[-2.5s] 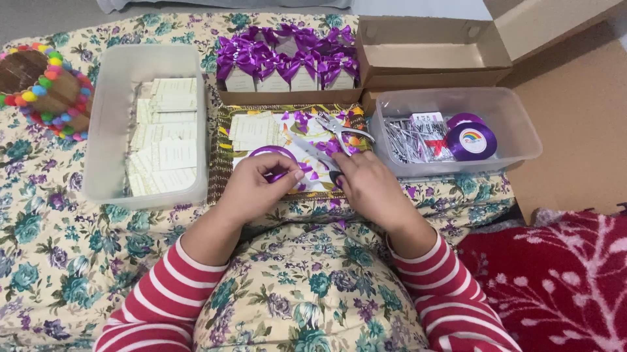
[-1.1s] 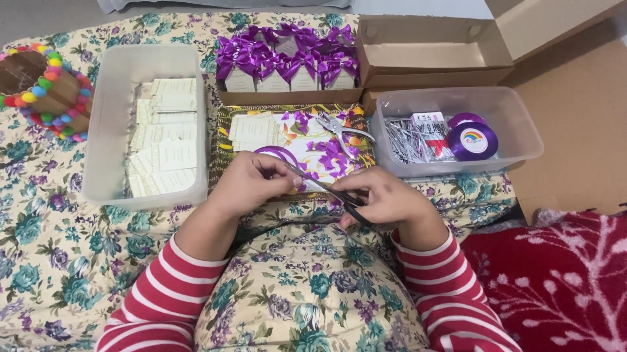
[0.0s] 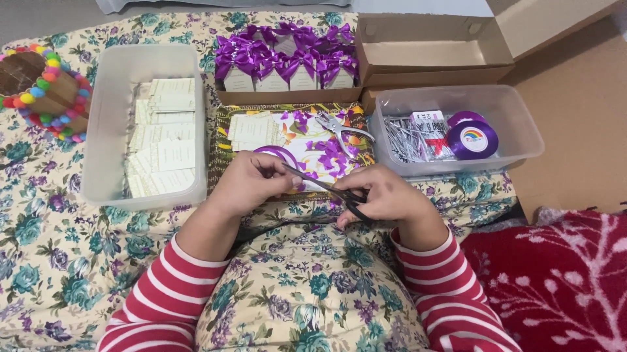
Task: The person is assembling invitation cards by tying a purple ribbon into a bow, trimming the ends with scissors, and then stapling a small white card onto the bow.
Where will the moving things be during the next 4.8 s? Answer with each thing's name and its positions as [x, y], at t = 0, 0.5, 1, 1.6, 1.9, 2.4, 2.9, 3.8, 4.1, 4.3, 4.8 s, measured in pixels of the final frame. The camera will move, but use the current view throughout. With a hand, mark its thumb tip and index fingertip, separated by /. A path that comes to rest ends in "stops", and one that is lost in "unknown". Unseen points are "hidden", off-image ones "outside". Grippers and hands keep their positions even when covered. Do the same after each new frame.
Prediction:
black-handled scissors: [326, 187] [327, 188] [328, 187] [328, 187] [329, 165] [326, 150] [307, 138] stops
piece of purple ribbon: [303, 176] [303, 178] [304, 177] [303, 176] [301, 181] [272, 144] [300, 148] [301, 153] [303, 160] [300, 166] [301, 165]
left hand: [296, 184]/[293, 181] [301, 186]/[299, 182] [304, 186]/[304, 181] [302, 188]/[301, 183] [298, 184]/[299, 178] [257, 143]/[279, 133] [291, 159]/[289, 133] [295, 159]/[296, 130] [298, 166]/[298, 134] [297, 169]/[297, 137] [297, 170]/[299, 140]
right hand: [336, 233]/[326, 197] [336, 234]/[326, 197] [334, 233]/[325, 195] [332, 229]/[328, 194] [330, 205]/[334, 184] [330, 187]/[341, 181] [336, 170]/[327, 166] [320, 160]/[310, 152] [313, 155]/[301, 153] [308, 164]/[302, 150] [306, 165]/[308, 144]

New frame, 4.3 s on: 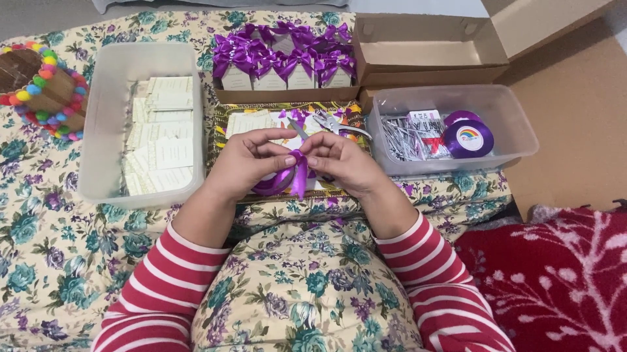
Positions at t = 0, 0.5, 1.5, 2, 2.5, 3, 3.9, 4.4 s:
left hand: [295, 168]/[294, 136] [295, 169]/[296, 139] [291, 158]/[289, 133] [295, 170]/[292, 135] [293, 173]/[293, 142] [297, 170]/[294, 148] [300, 174]/[301, 152] [296, 173]/[295, 157]
right hand: [306, 163]/[300, 149] [304, 163]/[306, 143] [302, 157]/[311, 148] [297, 159]/[311, 150] [306, 163]/[314, 128] [304, 165]/[308, 130] [304, 168]/[303, 148] [307, 168]/[308, 140]

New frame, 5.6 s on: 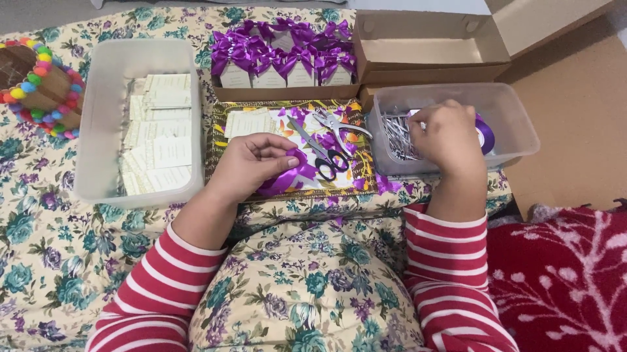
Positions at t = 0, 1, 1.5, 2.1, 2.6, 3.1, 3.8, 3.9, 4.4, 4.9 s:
silver twist tie: hidden hidden [329, 171] [326, 170] [326, 169] [328, 169] [321, 164] [322, 162] [311, 154] [327, 169]
left hand: [295, 165]/[292, 147] [294, 168]/[293, 149] [295, 172]/[294, 156] [298, 175]/[296, 165] [292, 164]/[293, 162] [294, 170]/[294, 168] [302, 173]/[300, 157] [298, 167]/[297, 152] [296, 169]/[295, 156] [296, 169]/[295, 164]
right hand: [415, 127]/[412, 126] [308, 175]/[308, 167] [313, 175]/[311, 173] [309, 177]/[308, 176] [310, 178]/[309, 173] [308, 177]/[311, 173] [309, 167]/[309, 159] [310, 171]/[311, 161] [313, 162]/[311, 166] [314, 170]/[311, 174]

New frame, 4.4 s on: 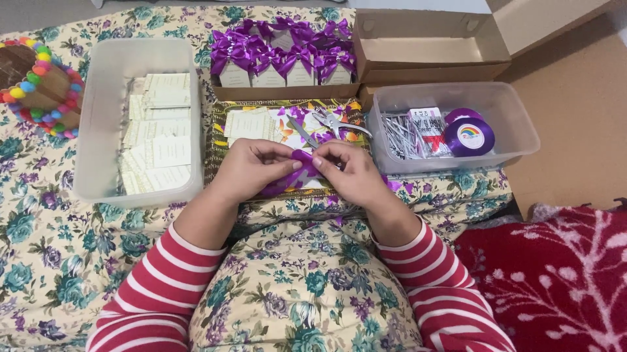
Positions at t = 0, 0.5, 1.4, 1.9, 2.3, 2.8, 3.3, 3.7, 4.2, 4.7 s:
piece of purple ribbon: [301, 164] [302, 165] [303, 165] [301, 160] [303, 162] [303, 164] [301, 168] [298, 174] [294, 179] [295, 179]
silver twist tie: [312, 154] [328, 169] [318, 163] hidden hidden hidden hidden hidden hidden [304, 180]
left hand: [297, 168]/[296, 156] [297, 168]/[296, 163] [300, 165]/[301, 161] [294, 158]/[293, 154] [298, 162]/[296, 158] [297, 165]/[297, 159] [297, 173]/[297, 166] stops
right hand: [314, 161]/[312, 165] [315, 170]/[312, 173] [315, 166]/[312, 162] [311, 164]/[320, 141] [303, 169]/[316, 148] [306, 175]/[310, 149] [310, 167]/[304, 151] [304, 167]/[291, 158] [307, 171]/[299, 168] [308, 174]/[299, 167]

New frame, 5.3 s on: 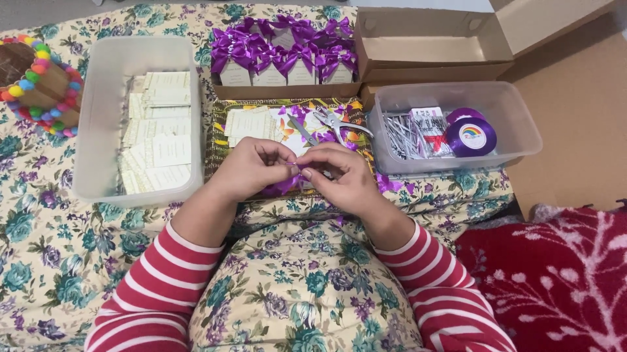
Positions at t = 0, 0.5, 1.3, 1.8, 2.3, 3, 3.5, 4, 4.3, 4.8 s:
right hand: [304, 170]/[299, 160] [304, 177]/[308, 148] [302, 174]/[300, 162] [309, 173]/[308, 157] [314, 169]/[301, 170] [315, 166]/[303, 174] [312, 166]/[304, 166] [313, 169]/[305, 169] [313, 168]/[307, 166] [312, 177]/[303, 163]

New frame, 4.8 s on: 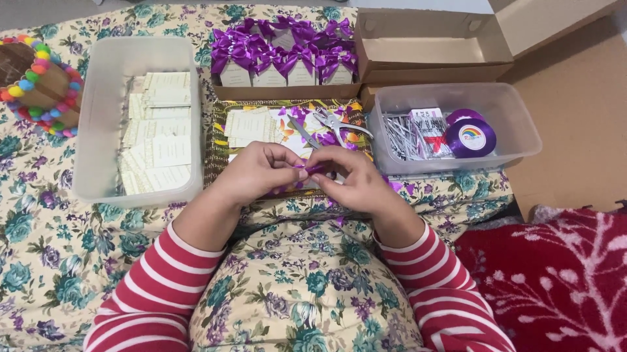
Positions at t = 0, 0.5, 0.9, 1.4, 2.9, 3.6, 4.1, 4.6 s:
piece of purple ribbon: [307, 171] [308, 169] [306, 167] [296, 160] [306, 172] [310, 171] [321, 172] [320, 176]
silver twist tie: hidden hidden hidden [307, 160] [311, 167] [311, 170] [309, 172] [305, 177]
left hand: [300, 179]/[303, 175] [298, 180]/[303, 174] [302, 169]/[305, 158] [304, 165]/[304, 153] [308, 173]/[304, 163] [309, 175]/[305, 140] [306, 168]/[292, 122] [306, 173]/[300, 126]
right hand: [312, 177]/[303, 163] [318, 170]/[311, 157] [310, 182]/[306, 157] [312, 167]/[313, 155] [313, 170]/[312, 170] [315, 169]/[314, 166] [317, 170]/[320, 162] [314, 175]/[314, 165]

